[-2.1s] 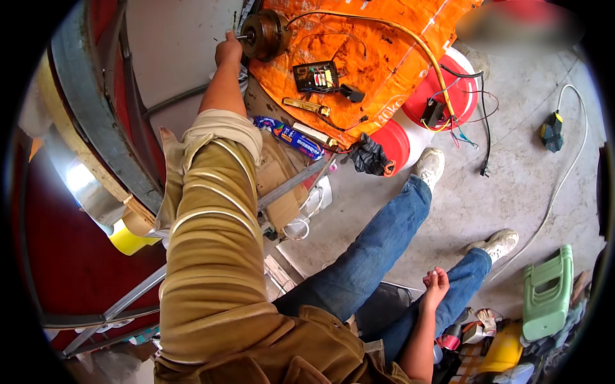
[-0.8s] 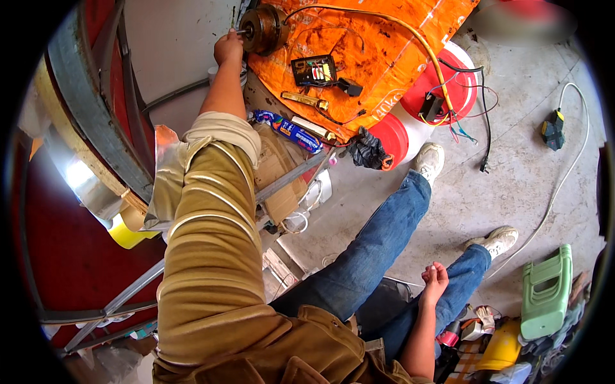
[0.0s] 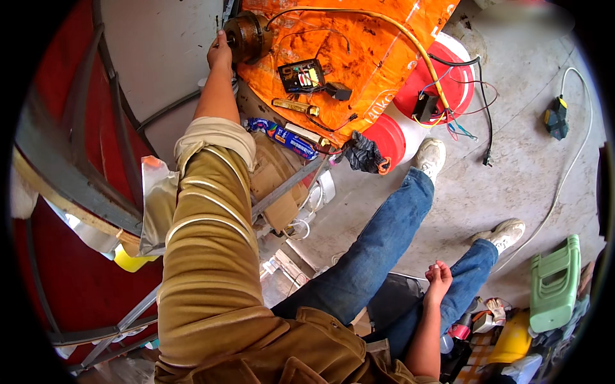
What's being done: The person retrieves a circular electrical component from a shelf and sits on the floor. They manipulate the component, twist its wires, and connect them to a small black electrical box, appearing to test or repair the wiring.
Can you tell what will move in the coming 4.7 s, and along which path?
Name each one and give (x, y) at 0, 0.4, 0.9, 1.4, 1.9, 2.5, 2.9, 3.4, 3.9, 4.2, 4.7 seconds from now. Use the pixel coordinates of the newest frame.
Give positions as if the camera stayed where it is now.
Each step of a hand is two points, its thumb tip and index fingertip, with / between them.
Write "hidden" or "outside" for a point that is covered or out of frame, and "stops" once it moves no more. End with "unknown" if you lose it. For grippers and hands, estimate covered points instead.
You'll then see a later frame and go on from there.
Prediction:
dark bronze motor with yellow cable: (246, 37) (247, 39) (256, 60) (248, 73) (247, 81) (247, 81) (250, 75) (265, 49) outside outside outside
left hand: (221, 31)/(224, 38) (219, 38)/(223, 39) (232, 62)/(229, 53) (225, 74)/(231, 66) (224, 84)/(237, 76) (223, 83)/(236, 75) (228, 77)/(238, 70) (231, 46)/(236, 48) outside outside outside
right hand: (436, 266)/(437, 263) (435, 266)/(436, 264) (437, 266)/(437, 264) (435, 266)/(435, 264) (436, 266)/(435, 264) (435, 265)/(435, 263) (438, 265)/(438, 264) (444, 260)/(444, 256) (451, 261)/(450, 257) stops

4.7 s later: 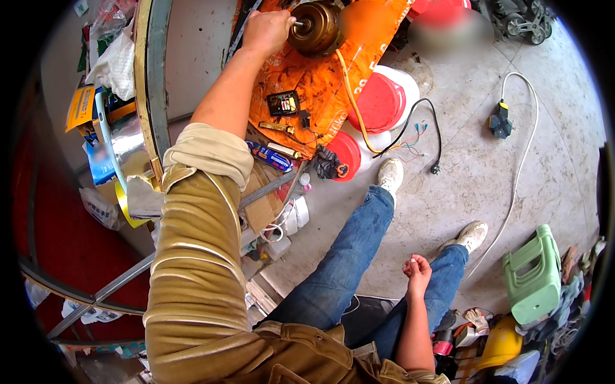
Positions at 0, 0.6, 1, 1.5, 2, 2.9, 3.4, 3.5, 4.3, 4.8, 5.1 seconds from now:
left hand: (292, 19)/(284, 22) (272, 17)/(268, 35) (298, 39)/(294, 48) (383, 244)/(384, 240) (317, 253)/(319, 236) (301, 180)/(307, 171) (327, 320)/(334, 308) (328, 320)/(335, 308) (311, 328)/(317, 314) (289, 287)/(293, 277) (279, 258)/(285, 248)
right hand: (412, 260)/(412, 258) (410, 264)/(409, 261) (411, 265)/(411, 262) (418, 271)/(416, 269) (465, 325)/(471, 317) outside/(353, 381) outside/(347, 383) outside/(345, 381) (353, 381)/(356, 379) (387, 376)/(388, 375) outside

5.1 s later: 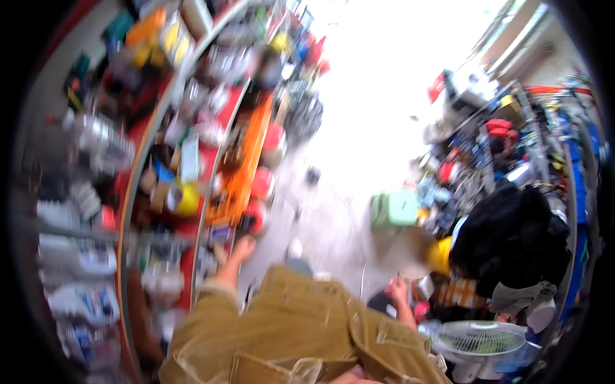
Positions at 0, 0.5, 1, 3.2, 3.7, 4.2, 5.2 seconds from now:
left hand: (253, 242)/(253, 241) (193, 91)/(194, 79) unknown
right hand: (390, 282)/(390, 282) (384, 199)/(384, 198) (402, 154)/(401, 153) unknown

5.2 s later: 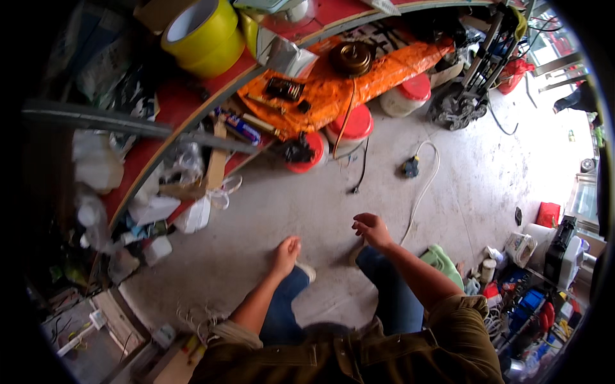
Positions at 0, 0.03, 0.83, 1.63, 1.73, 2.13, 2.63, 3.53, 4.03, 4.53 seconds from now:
shiny brass motor with red cable: hidden hidden hidden hidden hidden (192, 202) (192, 201) (202, 201) (262, 216) (274, 217)
white foam packaging lid: hidden hidden hidden (198, 210) (198, 208) (183, 237) (190, 254) stops
left hand: (300, 246)/(300, 241) (301, 243)/(301, 238) (346, 142)/(345, 125) (186, 225)/(193, 227) (185, 222)/(192, 222) (188, 253)/(193, 250) (189, 214)/(186, 220) (200, 207)/(194, 213) (257, 228)/(251, 222) (280, 240)/(278, 239)
right hand: (357, 222)/(355, 220) (357, 216)/(355, 213) (373, 210)/(377, 198) (329, 197)/(329, 187) (326, 197)/(325, 188) (326, 200)/(323, 196) (321, 202)/(320, 197) (326, 208)/(323, 204) (270, 206)/(271, 216) (282, 207)/(274, 206)

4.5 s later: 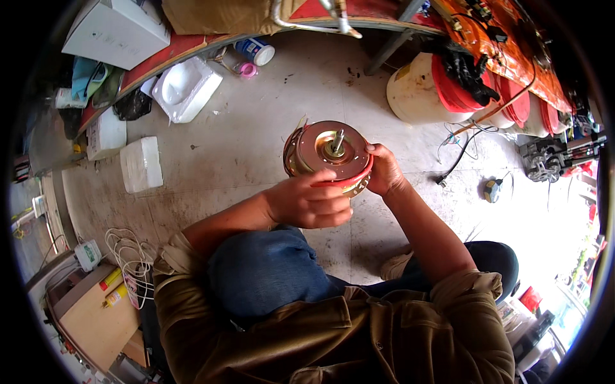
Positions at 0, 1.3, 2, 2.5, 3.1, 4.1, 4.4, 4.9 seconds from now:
shiny brass motor with red cable: (330, 158) (355, 149) (425, 176) (425, 188) (395, 173) (357, 255) (384, 204) (413, 201)
left hand: (337, 210)/(340, 208) (165, 161)/(179, 162) (422, 216)/(436, 117) (441, 197)/(440, 130) (376, 135)/(399, 141) (375, 207)/(421, 168) (398, 161)/(407, 141) (439, 186)/(417, 140)
right hand: (369, 145)/(343, 137) (382, 149)/(365, 135) (475, 204)/(458, 145) (489, 211)/(469, 155) (468, 224)/(465, 160) (459, 228)/(467, 181) (487, 236)/(435, 185) (501, 215)/(443, 164)

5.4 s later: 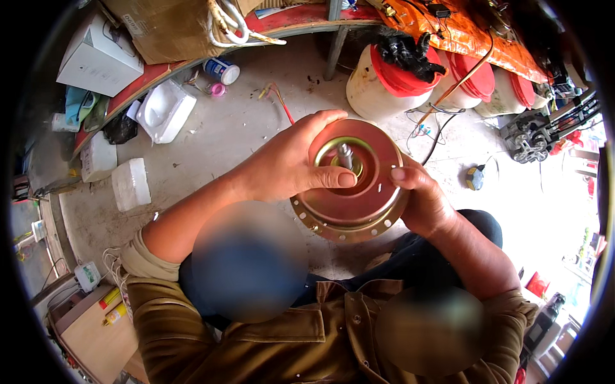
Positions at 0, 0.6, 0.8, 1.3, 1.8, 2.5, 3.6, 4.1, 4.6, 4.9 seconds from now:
shiny brass motor with red cable: (351, 179) (337, 167) (326, 161) (327, 135) (295, 127) (245, 120) (219, 110) (201, 116) (196, 119) (190, 120)
left hand: (354, 183)/(345, 115) (337, 149)/(331, 118) (327, 139)/(320, 120) (314, 120)/(322, 121) (307, 117)/(335, 108) (240, 80)/(290, 71) (240, 100)/(290, 79) (203, 84)/(262, 72) (204, 81)/(248, 69) (198, 75)/(242, 53)
right hand: (399, 171)/(364, 144) (356, 194)/(365, 138) (367, 268)/(353, 253) (383, 175)/(392, 112) (384, 204)/(407, 111) (417, 114)/(407, 68) (291, 235)/(254, 177) (309, 269)/(276, 240) (327, 256)/(305, 239) (302, 255)/(279, 215)

